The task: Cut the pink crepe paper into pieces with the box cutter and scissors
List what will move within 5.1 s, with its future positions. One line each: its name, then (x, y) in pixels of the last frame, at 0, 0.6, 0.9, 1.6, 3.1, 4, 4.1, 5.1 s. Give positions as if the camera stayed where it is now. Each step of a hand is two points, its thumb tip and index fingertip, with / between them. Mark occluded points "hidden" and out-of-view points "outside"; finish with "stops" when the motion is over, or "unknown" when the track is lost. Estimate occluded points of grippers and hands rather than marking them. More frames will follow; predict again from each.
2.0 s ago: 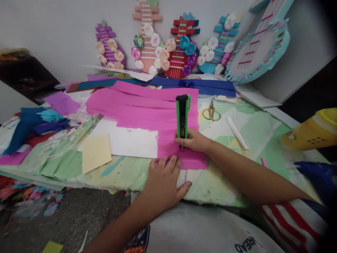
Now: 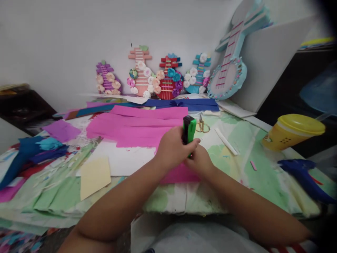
green and black box cutter: (189, 132) (191, 136) (190, 138) (191, 139) (190, 142) (195, 139) (199, 137) (191, 140)
left hand: (197, 140)/(188, 139) (182, 140)/(178, 128) (176, 166)/(178, 155) (181, 174)/(179, 154) stops

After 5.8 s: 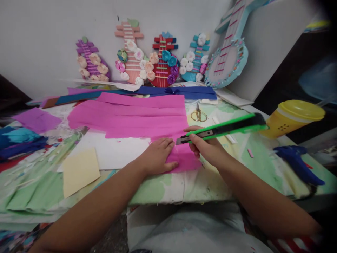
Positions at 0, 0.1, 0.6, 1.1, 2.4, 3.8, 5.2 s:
green and black box cutter: (221, 129) (228, 143) (214, 137) (221, 144) (214, 135) (208, 142) (203, 139)
right hand: (189, 135)/(185, 134) (192, 141)/(188, 135) (180, 142)/(182, 142) (179, 148)/(183, 147) (178, 150)/(183, 153) (176, 156)/(181, 157) (175, 156)/(182, 158)

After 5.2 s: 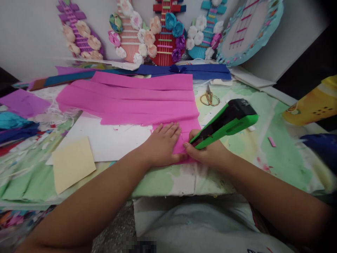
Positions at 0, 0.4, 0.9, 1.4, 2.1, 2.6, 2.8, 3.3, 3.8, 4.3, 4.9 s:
green and black box cutter: (222, 125) (229, 116) (221, 119) (224, 115) (215, 119) (215, 119) (218, 115) (212, 119) (244, 102) (255, 104) (254, 121)
right hand: (185, 145)/(193, 148) (188, 138)/(195, 143) (186, 140)/(192, 145) (187, 139)/(195, 145) (186, 140)/(196, 146) (186, 141)/(195, 147) (189, 135)/(195, 143) (185, 140)/(193, 145) (208, 121)/(213, 132) (215, 115)/(215, 126) unknown

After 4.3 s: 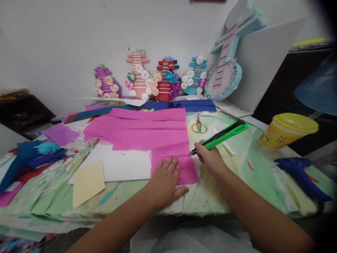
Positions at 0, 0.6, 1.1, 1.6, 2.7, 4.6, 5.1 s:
green and black box cutter: (221, 137) (219, 149) (217, 162) (224, 150) (222, 160) (206, 161) (206, 161)
left hand: (188, 188)/(181, 163) (173, 181)/(173, 179) (178, 179)/(175, 179) (171, 172)/(172, 175) (174, 177)/(172, 170) (173, 183)/(173, 184) (166, 182)/(170, 184)

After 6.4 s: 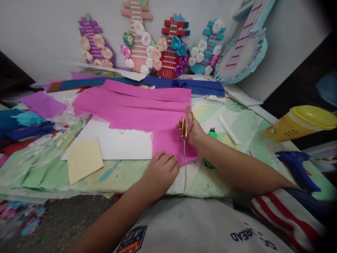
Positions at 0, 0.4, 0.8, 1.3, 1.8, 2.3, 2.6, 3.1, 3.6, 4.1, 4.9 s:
gold-handled scissors: (184, 135) (182, 133) (182, 136) (181, 139) (181, 141) (197, 124) (202, 111) (202, 109) (195, 150) (201, 143) (223, 116)
left hand: (176, 168)/(178, 166) (176, 169)/(178, 166) (176, 169)/(177, 168) (176, 168)/(177, 168) (175, 168)/(176, 167) (172, 168)/(175, 167) (167, 146)/(166, 151) (171, 95)/(169, 99) (166, 95)/(166, 98) (170, 92)/(170, 95) (170, 163)/(173, 163)
right hand: (189, 105)/(183, 121) (182, 106)/(178, 121) (179, 110)/(179, 125) (174, 116)/(175, 128) (175, 118)/(176, 129) (200, 90)/(191, 108) (222, 65)/(202, 90) (193, 109)/(194, 105) (202, 162)/(196, 164) (202, 155)/(210, 161) (219, 122)/(232, 124)

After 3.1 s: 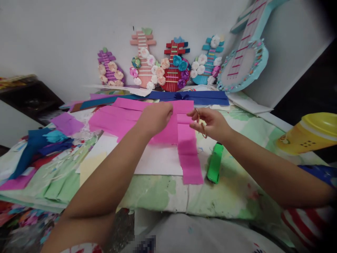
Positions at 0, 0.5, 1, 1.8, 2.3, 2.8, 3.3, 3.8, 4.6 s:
gold-handled scissors: (200, 123) (195, 165) (201, 157) (224, 128) (206, 145) (196, 142) (192, 142) stops
left hand: (170, 111)/(169, 114) (167, 110)/(167, 113) (169, 108)/(169, 110) (170, 179)/(174, 179) (177, 187)/(179, 184) (173, 187)/(177, 182) (172, 188)/(176, 184) (163, 181)/(169, 179) (172, 153)/(169, 143)
right hand: (190, 125)/(191, 120) (204, 177)/(199, 180) (203, 170)/(212, 177) (221, 134)/(236, 135) (202, 142)/(214, 157) (189, 135)/(203, 155) (185, 135)/(198, 154) (186, 137)/(198, 154) (186, 139)/(198, 153)

